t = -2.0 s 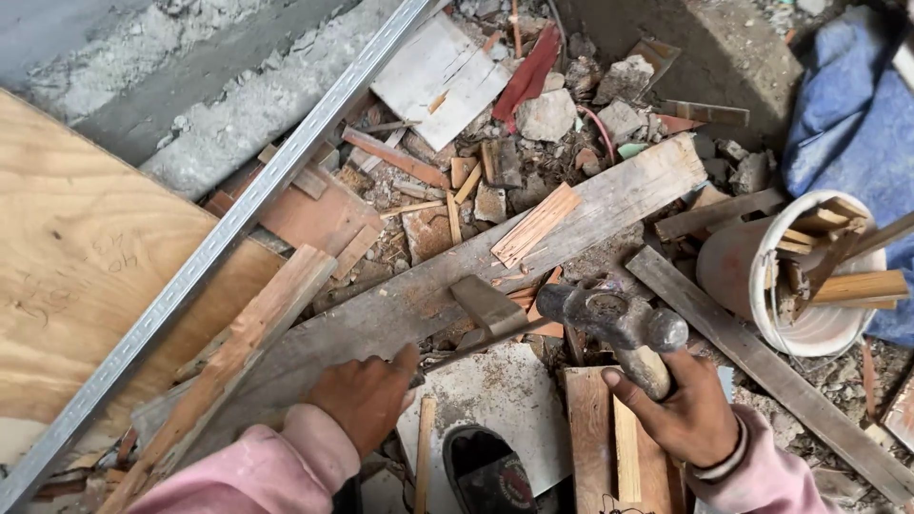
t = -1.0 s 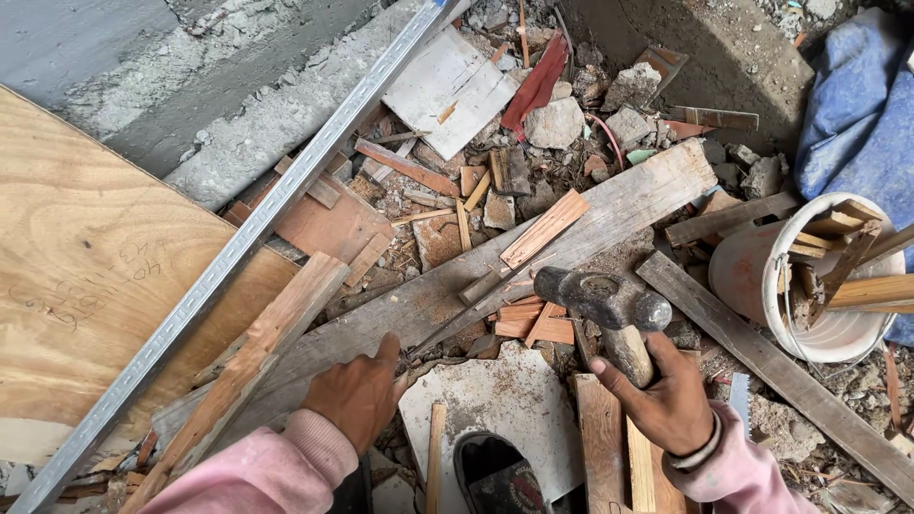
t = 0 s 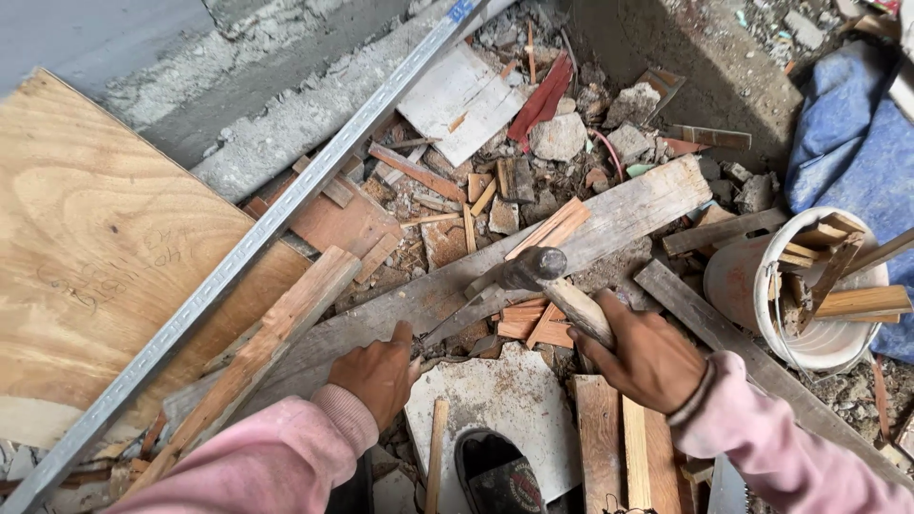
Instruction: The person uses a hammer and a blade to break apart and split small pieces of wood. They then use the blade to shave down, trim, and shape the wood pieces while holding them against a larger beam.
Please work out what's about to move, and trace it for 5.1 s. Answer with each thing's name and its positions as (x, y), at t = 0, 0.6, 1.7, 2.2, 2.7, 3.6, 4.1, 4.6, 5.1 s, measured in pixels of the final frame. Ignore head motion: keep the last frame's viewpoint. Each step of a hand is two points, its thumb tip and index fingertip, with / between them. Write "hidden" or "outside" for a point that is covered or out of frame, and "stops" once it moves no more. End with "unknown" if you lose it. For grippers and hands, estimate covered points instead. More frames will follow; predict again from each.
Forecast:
hammer with wooden handle: (568, 297) (572, 296) hidden (900, 201) (703, 250) (577, 279) (574, 344) stops
machete with wooden handle: (457, 323) (459, 316) (464, 321) (476, 311) (464, 308) (478, 291) (557, 286) (529, 250) (532, 287)
reddish-brown wood block: (483, 283) (483, 283) (483, 283) (483, 283) (483, 283) (496, 259) (571, 251) (556, 248) (529, 244)
left hand: (415, 364)/(398, 339) (415, 358)/(402, 331) (418, 358)/(411, 336) (423, 344)/(420, 329) (420, 340)/(413, 316) (488, 354)/(475, 360) (587, 318)/(579, 333) (559, 283)/(555, 298) (539, 347)/(535, 343)
right hand: (593, 344)/(598, 328) (589, 338)/(595, 314) (656, 338)/(659, 318) (771, 348)/(750, 354) (682, 349)/(679, 318) (590, 323)/(599, 319) (603, 383)/(569, 387) (551, 346)/(547, 316) (533, 356)/(533, 344)

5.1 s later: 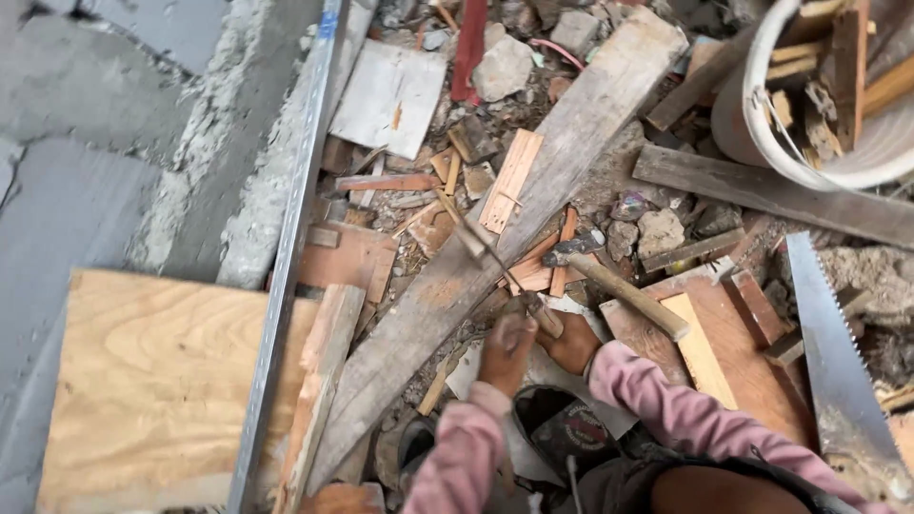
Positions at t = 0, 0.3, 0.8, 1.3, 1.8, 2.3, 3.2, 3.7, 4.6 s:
machete with wooden handle: (503, 268) (492, 227) (625, 198) (454, 247) (533, 239) (466, 278) (452, 311) (542, 237) (528, 156)
reddish-brown wood block: (468, 238) (458, 241) (500, 117) (412, 269) (472, 231) (431, 279) (426, 305) (384, 330) (302, 382)
left hand: (528, 324)/(528, 319) (377, 417)/(378, 400) outside (232, 465)/(218, 426) (245, 463)/(237, 425) (263, 439)/(248, 392) (399, 313)/(394, 298) (338, 343)/(345, 333) (286, 392)/(280, 389)
right hand: (531, 333)/(531, 319) (524, 324)/(529, 317) (495, 331)/(503, 333) (501, 322)/(504, 312) (507, 316)/(511, 316) (494, 335)/(501, 327) (479, 367)/(488, 361) (548, 308)/(560, 326) (422, 230)/(432, 237)

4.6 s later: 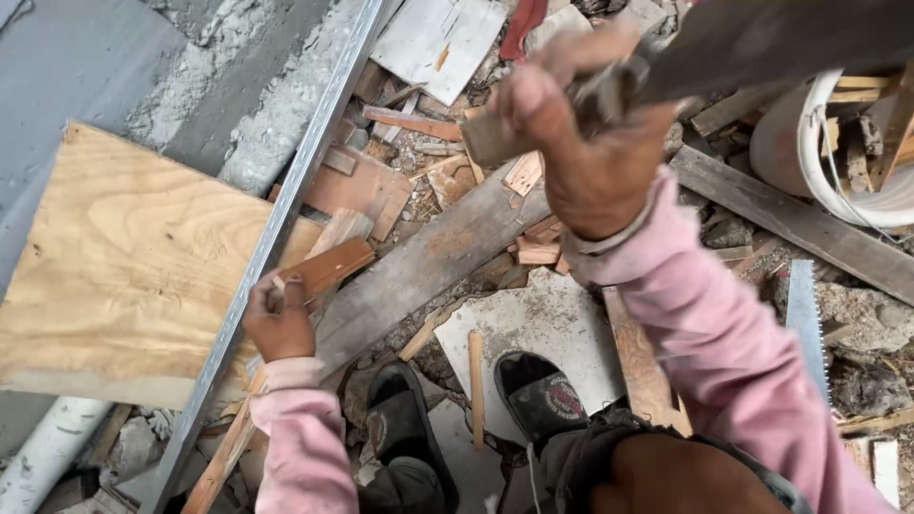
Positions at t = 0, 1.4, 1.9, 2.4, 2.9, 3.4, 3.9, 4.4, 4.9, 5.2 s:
machete with wooden handle: (700, 60) hidden (451, 241) (464, 233) (465, 194) (486, 188) (481, 187) (499, 202) (501, 195) (492, 219)
reddish-brown wood block: (326, 268) (449, 213) (451, 214) (440, 219) (466, 215) (476, 210) (485, 219) (471, 204) (463, 202) (461, 206)
left hand: (295, 277)/(289, 272) (415, 221)/(438, 220) (405, 231)/(432, 224) (396, 235)/(418, 225) (439, 209)/(450, 197) (458, 211)/(456, 194) (473, 236)/(469, 203) (461, 215)/(465, 217) (450, 220)/(454, 219) (445, 220)/(449, 215)
right hand: (534, 124)/(539, 136) (516, 285)/(524, 269) (499, 299)/(510, 279) (506, 295)/(518, 271) (500, 281)/(505, 258) (505, 264)/(520, 244) (509, 265)/(521, 240) (536, 270)/(541, 264) (533, 268)/(531, 270) (514, 276)/(516, 266)

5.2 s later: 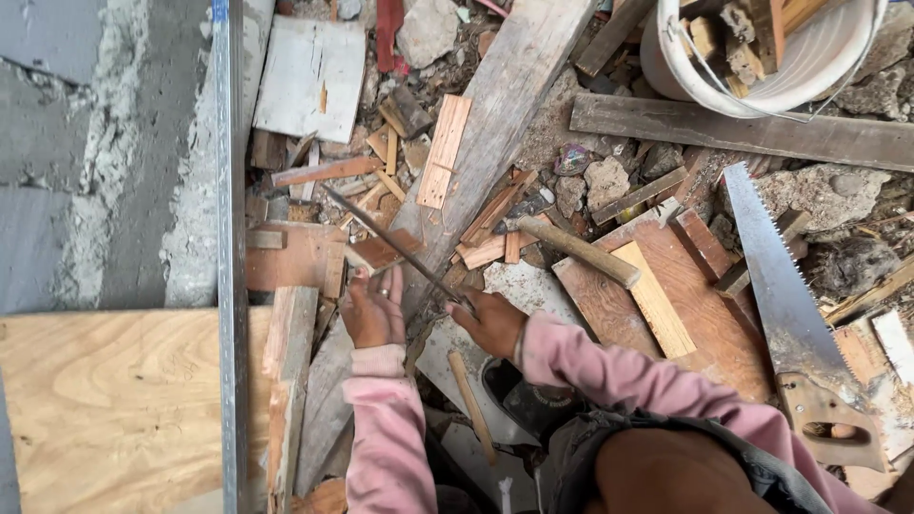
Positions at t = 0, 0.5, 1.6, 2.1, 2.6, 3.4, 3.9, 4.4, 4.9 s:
machete with wooden handle: (408, 257) (449, 224) (376, 272) (380, 285) (372, 299) (421, 169) (525, 147) (541, 147) (443, 144)
reddish-brown wood block: (383, 251) (396, 290) (383, 264) (381, 280) (375, 284) (377, 278) (366, 280) stops
left hand: (370, 272)/(377, 263) (383, 285)/(396, 270) (414, 266)/(384, 247) (396, 294)/(385, 274) (318, 313)/(357, 291) (336, 287)/(384, 271) (325, 293)/(368, 269) (331, 291)/(375, 264) (322, 299)/(357, 272)
right hand: (446, 304)/(452, 289) (478, 293)/(491, 305) (437, 327)/(452, 313) (434, 322)/(451, 309) (430, 325)/(446, 308) (428, 312)/(434, 297) (444, 296)/(442, 279) (456, 307)/(464, 300) (450, 281)/(458, 284)

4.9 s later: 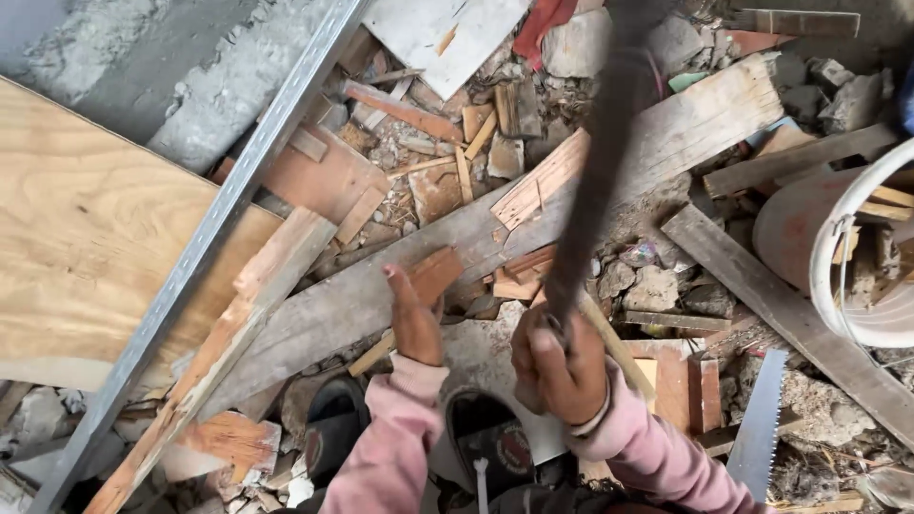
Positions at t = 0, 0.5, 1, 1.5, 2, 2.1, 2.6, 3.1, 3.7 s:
machete with wooden handle: (593, 207) (588, 217) (510, 219) (501, 242) (509, 213) (520, 216) (573, 227) (489, 278) (704, 296)
reddish-brown wood block: (433, 276) (442, 283) (435, 284) (438, 285) (435, 284) (442, 285) (439, 322) (452, 345) hidden
left hand: (384, 276)/(421, 262) (399, 276)/(452, 285) (387, 283)/(433, 269) (397, 282)/(446, 277) (388, 281)/(432, 273) (394, 279)/(437, 275) (402, 322)/(404, 301) (428, 286)/(472, 283) (519, 234)/(499, 196)
right hand: (522, 334)/(521, 337) (509, 347)/(510, 338) (509, 331)/(505, 326) (498, 353)/(496, 341) (503, 330)/(500, 326) (491, 324)/(492, 321) (527, 351)/(547, 333) (472, 401)/(490, 386) (625, 360)/(632, 366)

